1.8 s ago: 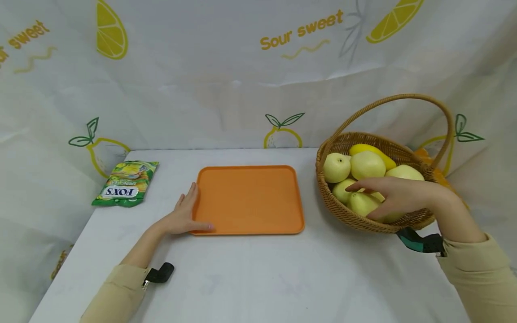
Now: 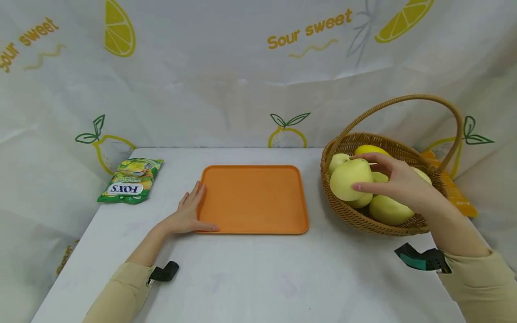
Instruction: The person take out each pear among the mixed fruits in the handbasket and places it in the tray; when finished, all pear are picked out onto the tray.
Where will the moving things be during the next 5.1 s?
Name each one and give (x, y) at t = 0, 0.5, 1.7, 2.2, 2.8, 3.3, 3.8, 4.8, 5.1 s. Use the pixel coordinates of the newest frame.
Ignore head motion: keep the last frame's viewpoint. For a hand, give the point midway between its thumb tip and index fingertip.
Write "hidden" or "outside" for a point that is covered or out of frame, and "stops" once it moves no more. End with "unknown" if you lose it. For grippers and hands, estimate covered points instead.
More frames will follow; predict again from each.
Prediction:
pale yellow pear: (351, 179) (317, 183) (261, 188) (245, 186) (229, 180) (222, 176) stops
right hand: (361, 172) (324, 175) (265, 184) (249, 182) (232, 177) (224, 173) (224, 171) (228, 174) (233, 176)

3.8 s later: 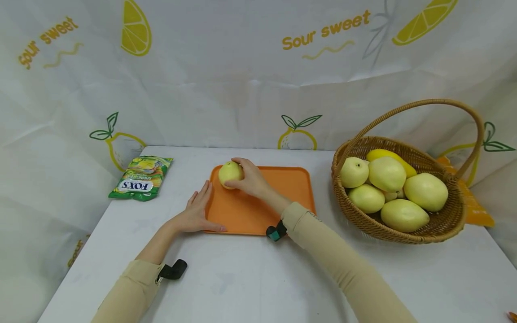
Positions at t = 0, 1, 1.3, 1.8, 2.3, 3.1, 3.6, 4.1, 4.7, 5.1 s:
right hand: (233, 171) (237, 174) (243, 176) (259, 186) (273, 196) (296, 221) (316, 222) (348, 199) (365, 184) (363, 169)

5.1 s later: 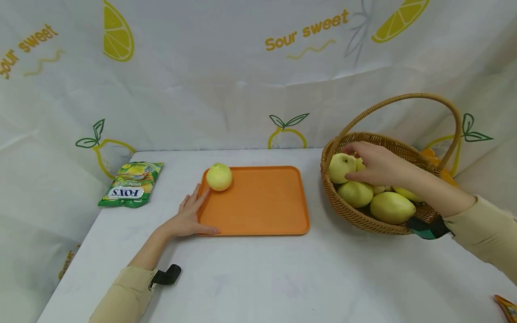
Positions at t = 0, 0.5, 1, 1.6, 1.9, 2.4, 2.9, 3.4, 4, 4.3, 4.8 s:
pale yellow pear with stem: (343, 168) (342, 167) (341, 166) (347, 168) (357, 171) (361, 179) (344, 184) (319, 189) (292, 196) (282, 196) (269, 188)
right hand: (350, 164) (343, 166) (343, 174) (350, 170) (362, 172) (364, 178) (343, 186) (321, 192) (296, 197) (285, 197) (273, 187)

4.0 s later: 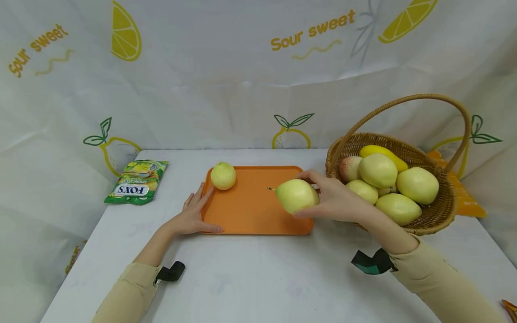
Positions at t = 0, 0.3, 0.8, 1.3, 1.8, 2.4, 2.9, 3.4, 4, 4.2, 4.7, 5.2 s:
pale yellow pear with stem: (296, 196) (286, 196) (273, 188) (262, 183) (257, 179) (253, 175) stops
right hand: (300, 197) (289, 197) (277, 187) (267, 182) (263, 177) (258, 173) (258, 172) (263, 173) (274, 182) (277, 186) (285, 198) (296, 205)

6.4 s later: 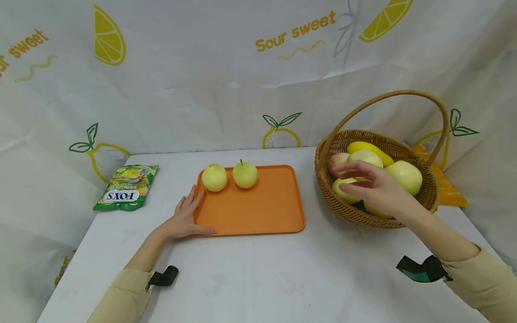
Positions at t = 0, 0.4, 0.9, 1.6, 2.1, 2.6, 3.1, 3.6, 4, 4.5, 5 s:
pale yellow pear: (365, 165) (365, 165) (365, 165) (365, 167) (364, 166) (364, 171) (364, 179) (357, 183) (348, 183) (321, 186) (297, 192)
right hand: (344, 179) (358, 171) (365, 172) (364, 172) (363, 170) (362, 172) (363, 180) (357, 179) (346, 180) (322, 182) (301, 188)

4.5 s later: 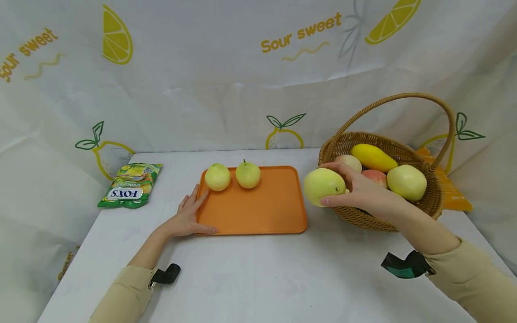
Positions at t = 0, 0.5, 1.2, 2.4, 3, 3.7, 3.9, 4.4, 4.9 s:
pale yellow pear: (325, 188) (300, 193) (285, 193) (280, 179) (280, 175) stops
right hand: (326, 183) (304, 189) (290, 189) (285, 173) (287, 168) (287, 173) (286, 173) (292, 175) (298, 185)

